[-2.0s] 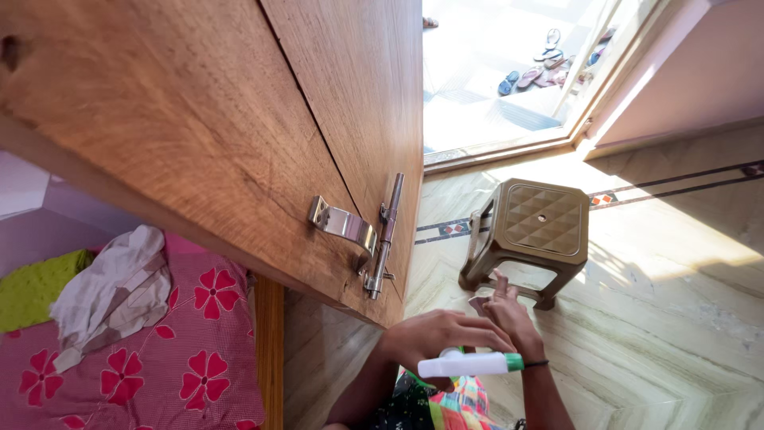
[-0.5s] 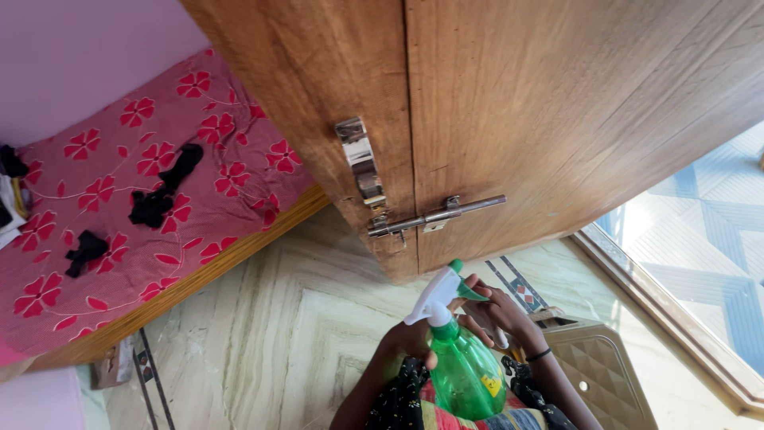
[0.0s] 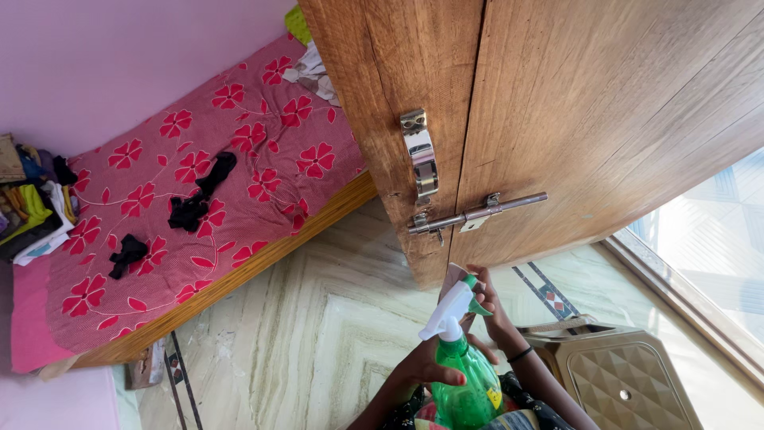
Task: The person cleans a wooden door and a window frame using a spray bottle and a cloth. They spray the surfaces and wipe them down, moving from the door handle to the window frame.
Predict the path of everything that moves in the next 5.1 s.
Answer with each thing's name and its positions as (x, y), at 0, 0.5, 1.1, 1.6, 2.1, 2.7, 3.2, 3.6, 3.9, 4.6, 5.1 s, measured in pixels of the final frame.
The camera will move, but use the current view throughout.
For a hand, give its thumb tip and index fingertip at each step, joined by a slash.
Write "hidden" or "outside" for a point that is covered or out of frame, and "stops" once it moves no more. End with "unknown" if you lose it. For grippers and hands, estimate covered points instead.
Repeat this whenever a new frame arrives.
green spray bottle: (462, 368) (478, 306) (516, 271) (500, 269) (524, 259) (524, 244) (520, 244) (512, 263) (513, 274) (517, 263) (522, 280)
pinkish-beige cleaning cloth: (452, 279) (613, 198) (546, 106) (603, 17) (574, 50) (529, 165) (537, 5) (480, 150) (494, 136) (476, 49) (507, 84)
left hand: (464, 380)/(480, 304) (484, 332)/(449, 228) (521, 295)/(491, 195) (501, 301)/(478, 197) (523, 303)/(506, 190) (521, 275)/(505, 188) (518, 275)/(499, 181) (511, 294)/(487, 196) (511, 306)/(493, 215) (511, 290)/(497, 212) (514, 314)/(500, 205)
right hand: (489, 304)/(467, 266) (649, 222)/(654, 177) (498, 167)/(504, 108) (558, 70)/outside (520, 101)/(521, 41) (505, 191)/(491, 171) (532, 40)/outside (453, 179)/(436, 162) (475, 172)/(449, 150) (494, 65)/outside (480, 133)/(457, 96)

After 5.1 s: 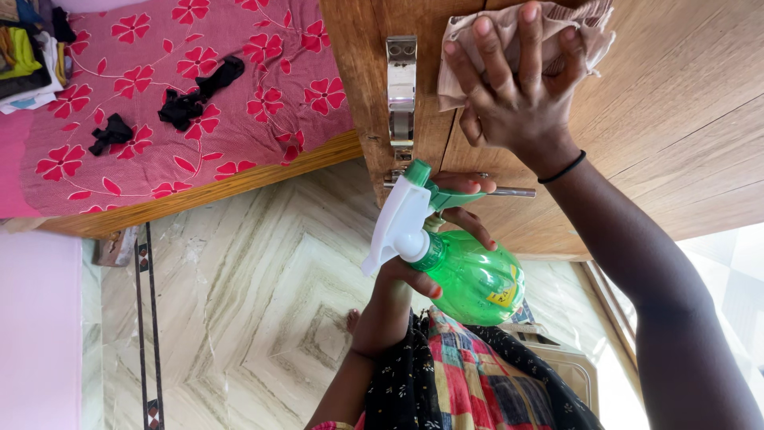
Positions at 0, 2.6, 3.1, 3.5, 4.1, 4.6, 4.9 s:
green spray bottle: (456, 266) (488, 224) (465, 250) (456, 246) (463, 265) (492, 256) (492, 269)
pinkish-beige cleaning cloth: (523, 50) outside (711, 94) (574, 47) (596, 134) outside (601, 101)
left hand: (436, 298)/(462, 181) (488, 261)/(484, 159) (455, 277)/(471, 183) (434, 264)/(453, 174) (437, 269)/(456, 208) (474, 254)/(494, 176) (487, 277)/(507, 202)
right hand: (478, 100)/(463, 47) (516, 44)/outside (631, 135)/(709, 81) (495, 89)/(539, 30) (554, 155)/(576, 121) (736, 12)/outside (545, 129)/(565, 83)

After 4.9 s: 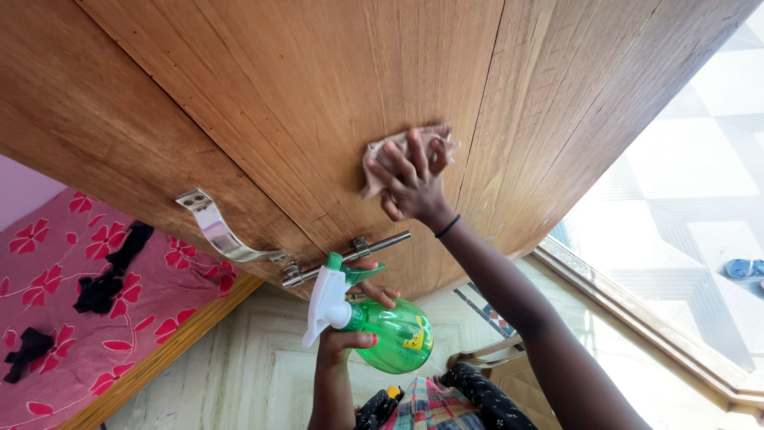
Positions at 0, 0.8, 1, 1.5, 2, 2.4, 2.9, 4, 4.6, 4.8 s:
green spray bottle: (376, 327) (352, 372) (325, 401) (308, 413) outside outside outside outside outside outside
pinkish-beige cleaning cloth: (408, 154) (435, 120) (445, 176) outside outside outside hidden outside outside outside
left hand: (373, 337)/(367, 264) (341, 375)/(351, 301) (312, 403)/(332, 327) (312, 408)/(333, 386) outside outside outside outside outside outside
right hand: (384, 188)/(374, 154) (406, 135)/(416, 110) (443, 190)/(450, 182) outside outside outside outside outside outside outside

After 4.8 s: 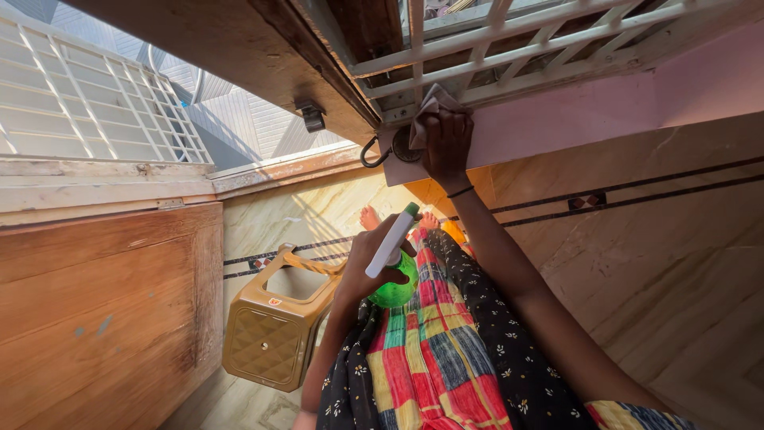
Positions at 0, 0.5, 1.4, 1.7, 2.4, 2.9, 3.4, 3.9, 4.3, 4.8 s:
green spray bottle: (392, 270) (381, 280) (369, 289) (373, 283) (355, 295) (314, 287) (283, 285) (310, 284) (344, 294) (347, 298)
pinkish-beige cleaning cloth: (434, 110) (581, 87) (388, 175) (499, 144) (430, 173) (261, 75) outside outside (280, 39) outside
round metal padlock with open shackle: (403, 145) (403, 145) (417, 137) (544, 105) (581, 123) stops
left hand: (406, 281)/(413, 220) (399, 287)/(405, 225) (384, 294)/(380, 234) (389, 288)/(392, 229) (356, 305)/(353, 229) (317, 310)/(322, 230) (288, 306)/(296, 226) (320, 303)/(312, 218) (359, 314)/(357, 230) (365, 320)/(362, 231)
right hand: (427, 132)/(428, 114) (595, 92)/(596, 92) (395, 174)/(387, 171) (506, 140)/(502, 134) (457, 159)/(457, 143) (300, 121)/(257, 76) outside outside (300, 100)/(260, 84) outside

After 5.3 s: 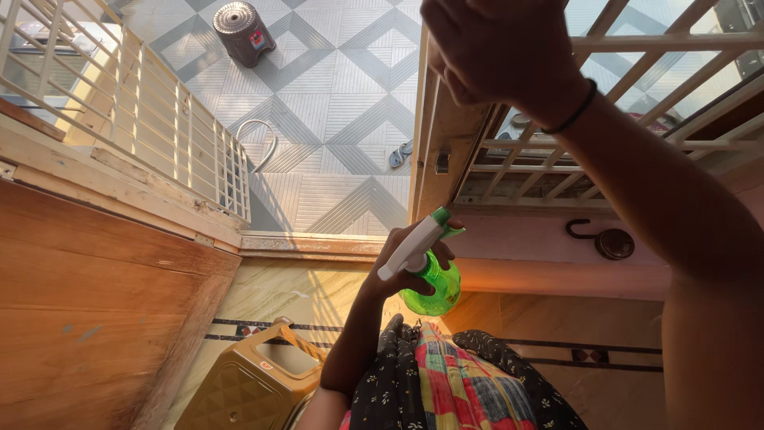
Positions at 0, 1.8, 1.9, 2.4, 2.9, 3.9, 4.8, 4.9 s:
green spray bottle: (427, 275) (398, 238) (396, 235) (380, 242) (385, 261) (425, 291) (514, 301) (510, 296)
pinkish-beige cleaning cloth: hidden hidden outside (456, 114) (456, 110) (450, 158) (606, 304) (605, 302)
left hand: (432, 295)/(456, 224) (394, 252)/(427, 195) (391, 249)/(426, 193) (364, 251)/(370, 255) (373, 272)/(376, 268) (418, 300)/(422, 304) (506, 310)/(522, 291) (510, 310)/(545, 264)

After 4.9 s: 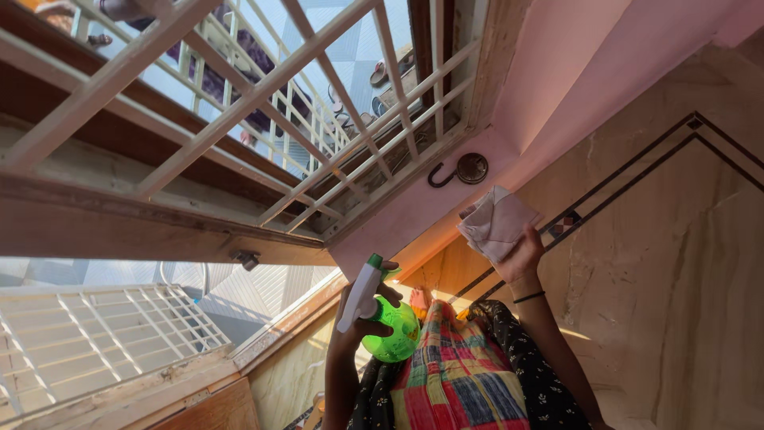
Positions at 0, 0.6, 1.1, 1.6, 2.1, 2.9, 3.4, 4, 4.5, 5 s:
green spray bottle: (382, 322) (388, 270) (431, 237) (466, 223) (476, 199) (478, 194) (475, 210) (464, 231) (454, 262) (427, 289)
pinkish-beige cleaning cloth: (498, 223) (488, 219) outside (495, 14) outside (480, 95) (472, 129) (476, 128) (477, 130) (476, 117)
left hand: (389, 335)/(395, 268) (391, 284)/(411, 222) (434, 257)/(442, 186) (471, 238)/(472, 167) (481, 214)/(484, 143) (486, 211)/(494, 145) (484, 224)/(488, 158) (475, 244)/(468, 176) (467, 267)/(447, 203) (442, 288)/(419, 229)
right hand: (523, 226)/(504, 206) (497, 216)/(500, 202) (557, 30)/outside (484, 72)/(500, 10) outside (469, 140)/(481, 92) (470, 165)/(474, 131) (449, 139)/(484, 121) (476, 130)/(485, 121) (494, 109)/(484, 101)

